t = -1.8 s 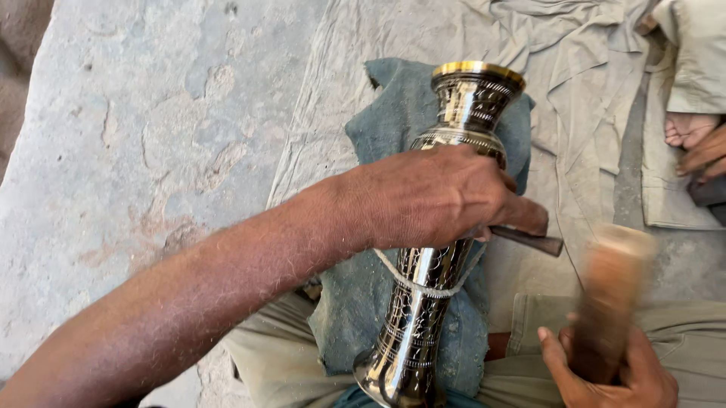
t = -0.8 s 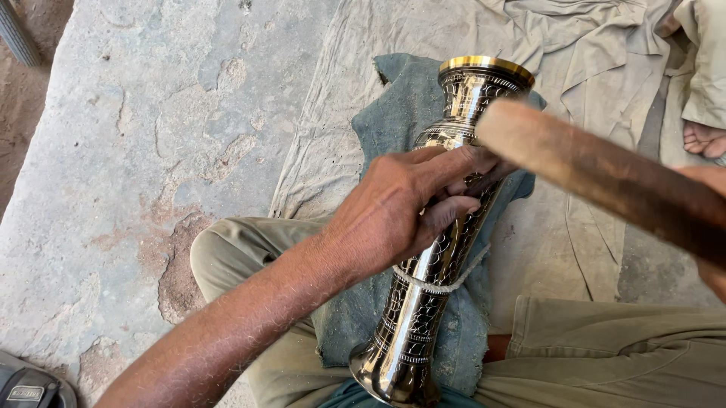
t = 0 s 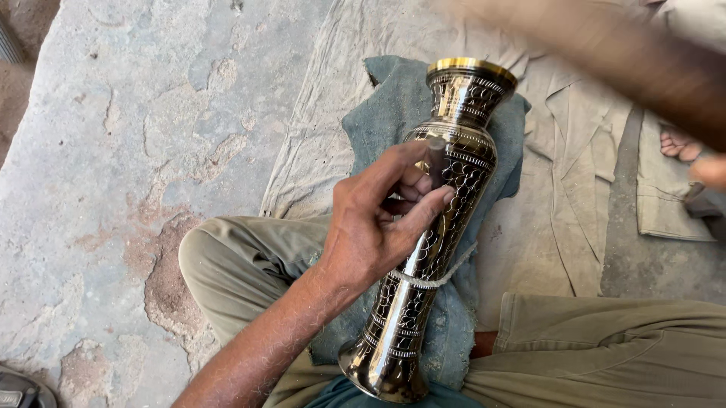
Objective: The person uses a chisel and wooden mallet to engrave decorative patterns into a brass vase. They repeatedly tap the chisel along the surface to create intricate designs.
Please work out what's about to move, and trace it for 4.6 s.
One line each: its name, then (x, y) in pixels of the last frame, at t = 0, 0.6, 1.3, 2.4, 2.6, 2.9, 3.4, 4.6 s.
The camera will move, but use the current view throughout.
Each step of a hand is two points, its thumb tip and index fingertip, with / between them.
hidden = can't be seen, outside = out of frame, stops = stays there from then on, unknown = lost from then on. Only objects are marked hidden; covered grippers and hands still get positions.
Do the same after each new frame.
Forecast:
metal chisel: (436, 168) (474, 174) (499, 225) (392, 250) (390, 279) (352, 259) (372, 245) (404, 210)
wooden mallet stick: (618, 57) (665, 109) (642, 323) (612, 391) (609, 395) (607, 397) (616, 382) (511, 173)
left hand: (446, 200)/(435, 150) (471, 203)/(481, 154) (476, 235)/(518, 210) (386, 270)/(397, 241) (384, 288)/(402, 271) (362, 281)/(361, 253) (384, 268)/(380, 243) (428, 231)/(408, 202)
right hand: (607, 161)/(619, 130) (602, 233)/(629, 207) (548, 346)/(571, 331) (507, 344)/(519, 331) (505, 339)/(517, 325) (502, 341)/(515, 330) (495, 330)/(508, 320) (598, 201)/(563, 176)

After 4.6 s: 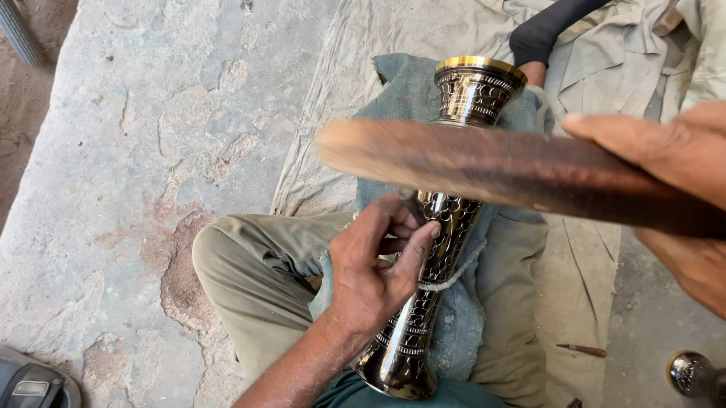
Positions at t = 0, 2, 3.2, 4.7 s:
metal chisel: (413, 209) (398, 196) (516, 240) (432, 195)
wooden mallet stick: (522, 170) hidden (610, 295) (522, 108)
left hand: (437, 229)/(417, 200) (421, 206)/(417, 191) (479, 212)/(534, 221) (453, 219)/(430, 191)

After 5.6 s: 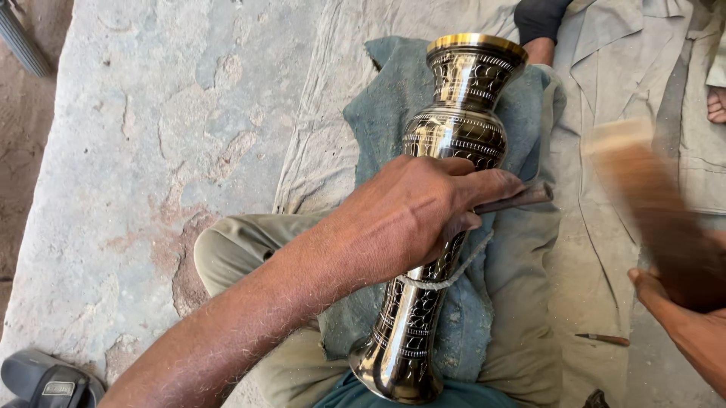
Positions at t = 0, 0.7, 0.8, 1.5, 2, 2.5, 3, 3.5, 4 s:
metal chisel: (510, 201) (522, 232) (529, 227) (515, 268) (514, 234) (452, 180) (425, 176) (461, 185) (494, 215)
wooden mallet stick: (658, 215) (637, 296) (633, 323) (563, 325) (596, 294) (631, 268) (613, 102) (577, 171) (579, 239)
left hand: (483, 218)/(519, 179) (497, 207)/(539, 220) (496, 210)/(542, 219) (525, 233)/(520, 250) (502, 209)/(539, 216) (456, 207)/(456, 158) (440, 208)/(421, 173) (451, 214)/(459, 163) (471, 224)/(507, 197)
right hand: (633, 291)/(652, 272) (556, 302)/(574, 300) (564, 314)/(585, 308) (513, 357)/(532, 349) (546, 344)/(561, 330) (572, 330)/(586, 310) (625, 208)/(642, 198) (623, 210)/(639, 212) (587, 292)/(603, 290)

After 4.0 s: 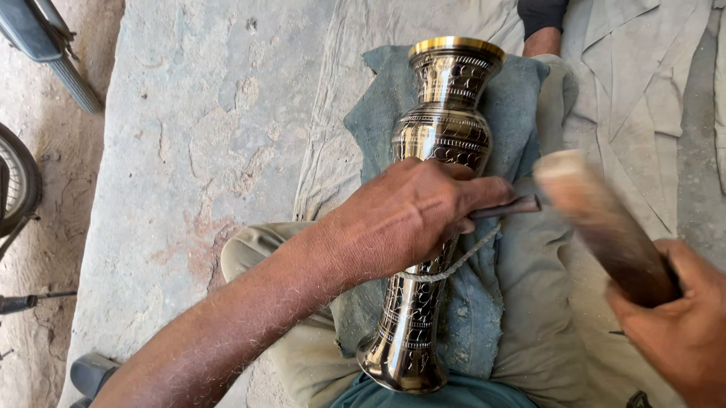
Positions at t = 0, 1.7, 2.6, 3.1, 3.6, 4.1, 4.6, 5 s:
metal chisel: (501, 209) (410, 200) (486, 203) (505, 245) (439, 179) (451, 187) (421, 197) (414, 199)
wooden mallet stick: (607, 230) (625, 48) (601, 209) (649, 310) (675, 244) (550, 116) (533, 96) (512, 157)
left hand: (478, 219)/(513, 190) (438, 214)/(406, 186) (472, 226)/(491, 187) (482, 223)/(521, 235) (446, 216)/(443, 165) (453, 213)/(445, 177) (442, 216)/(413, 184) (436, 215)/(406, 182)
right hand: (619, 285)/(636, 282) (658, 168)/(642, 143) (615, 259)/(625, 249) (558, 290)/(574, 290) (606, 268)/(634, 249) (619, 169)/(619, 142) (617, 153)/(600, 94) (613, 173)/(581, 114)

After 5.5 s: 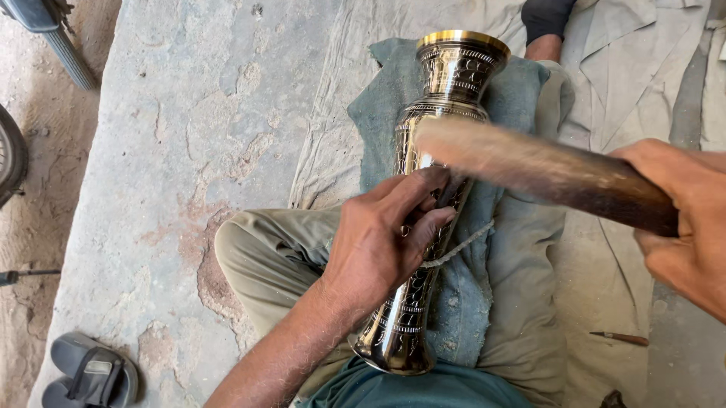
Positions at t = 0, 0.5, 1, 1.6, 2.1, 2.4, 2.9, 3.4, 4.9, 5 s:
metal chisel: (447, 190) (485, 210) (497, 223) (486, 201) (488, 209) (479, 191) (464, 187) (422, 182) (361, 195) (386, 189)
wooden mallet stick: (550, 172) (586, 230) (642, 317) (642, 238) (664, 297) (683, 202) (586, 186) (495, 141) (639, 311) (640, 314)
left hand: (448, 216)/(443, 173) (463, 231)/(489, 192) (477, 219)/(520, 211) (466, 221)/(505, 183) (466, 211)/(510, 193) (459, 219)/(487, 172) (456, 216)/(471, 169) (435, 210)/(420, 168) (385, 216)/(377, 203) (403, 209)/(398, 193)
right hand: (618, 209)/(602, 164) (605, 275)/(619, 253) (557, 311)/(573, 314) (603, 284)/(626, 273) (592, 294)/(610, 289) (622, 273)/(640, 264) (627, 237)/(627, 196) (602, 170)/(568, 103) (547, 308)/(568, 302) (544, 309)/(564, 301)

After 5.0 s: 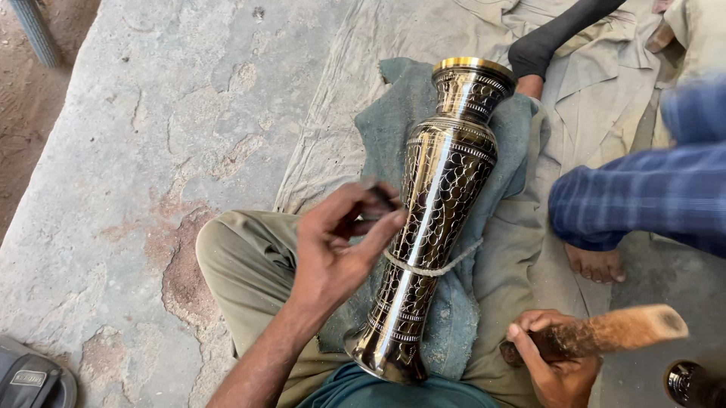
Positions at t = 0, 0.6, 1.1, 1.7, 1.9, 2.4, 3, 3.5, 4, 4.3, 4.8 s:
metal chisel: (383, 201) (458, 164) (493, 187) (422, 183) (415, 198) (374, 204) (498, 198) (492, 211) (466, 173) (494, 199) (465, 210)
wooden mallet stick: (601, 334) (627, 129) (558, 170) (528, 101) (502, 168) (537, 177) (659, 269) (619, 251) (674, 350) (654, 351) (617, 273)
left hand: (399, 221)/(394, 205) (453, 198)/(453, 144) (470, 208)/(493, 165) (438, 205)/(421, 172) (433, 204)/(411, 198) (421, 207)/(401, 197) (478, 217)/(512, 180) (472, 220)/(511, 200) (459, 205)/(474, 159) (474, 217)/(499, 182) (453, 237)/(471, 197)
right hand: (516, 327)/(534, 320) (611, 239)/(636, 217) (598, 222)/(620, 198) (640, 191)/(600, 132) (618, 187)/(587, 115) (636, 198)/(605, 125) (568, 327)/(589, 297) (593, 322)/(616, 305) (608, 291)/(627, 271) (598, 317)/(616, 297) (580, 329)/(585, 299)

